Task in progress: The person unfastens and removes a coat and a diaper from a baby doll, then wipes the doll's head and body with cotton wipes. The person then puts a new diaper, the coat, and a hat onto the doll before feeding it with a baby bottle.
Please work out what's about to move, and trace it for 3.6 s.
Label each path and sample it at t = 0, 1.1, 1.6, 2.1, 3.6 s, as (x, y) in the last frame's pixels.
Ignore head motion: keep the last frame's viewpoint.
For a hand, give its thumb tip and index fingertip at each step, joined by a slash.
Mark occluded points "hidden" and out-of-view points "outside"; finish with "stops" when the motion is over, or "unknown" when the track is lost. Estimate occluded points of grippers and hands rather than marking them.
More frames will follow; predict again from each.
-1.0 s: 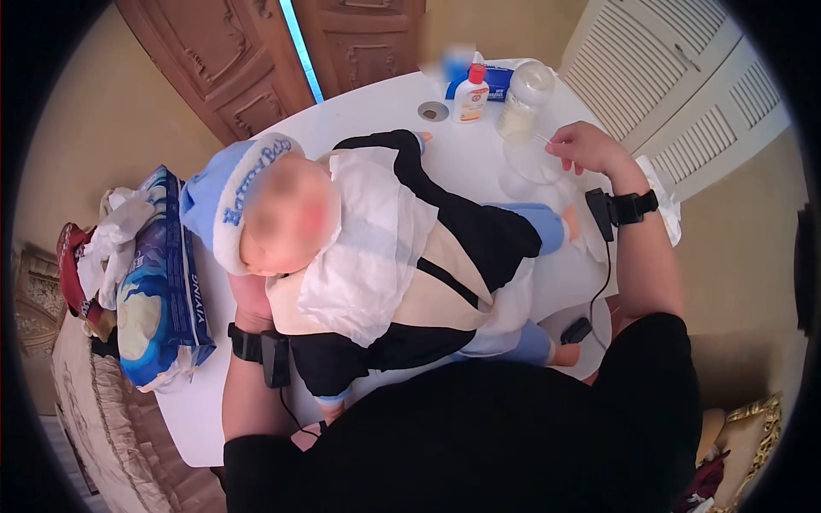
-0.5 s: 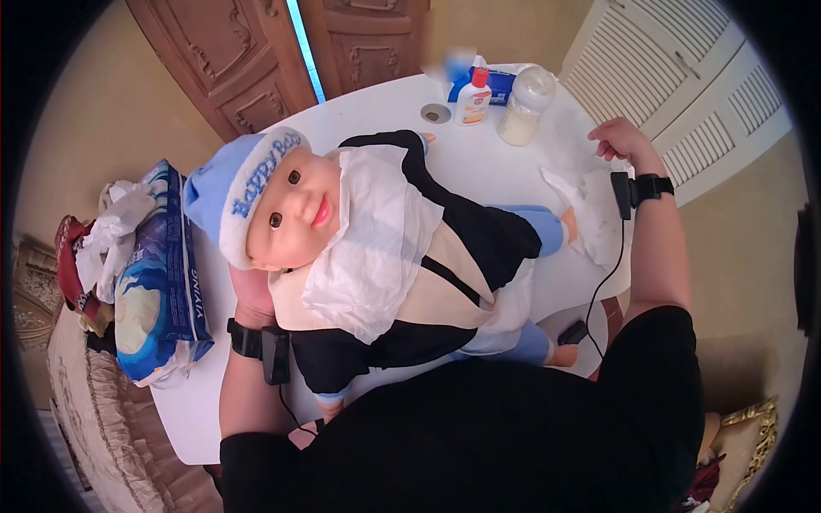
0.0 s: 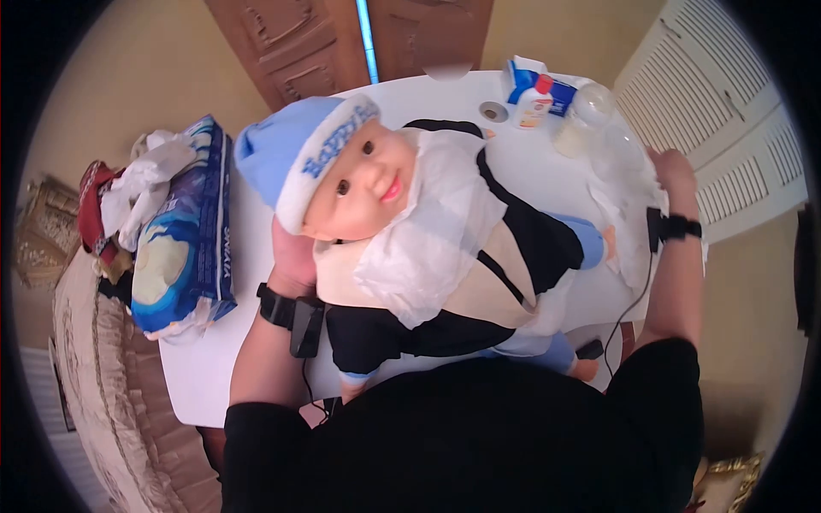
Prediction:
baby doll in black coat and blue hat: hidden (418, 254) (426, 256) (434, 258) (435, 267)
white cotton wipe: (434, 231) (410, 255) (423, 255) (424, 241) (424, 241)
right hand: (645, 149)/(657, 158) (451, 274)/(413, 250) (458, 284)/(427, 236) (480, 220)/(484, 169) (525, 291)/(527, 216)

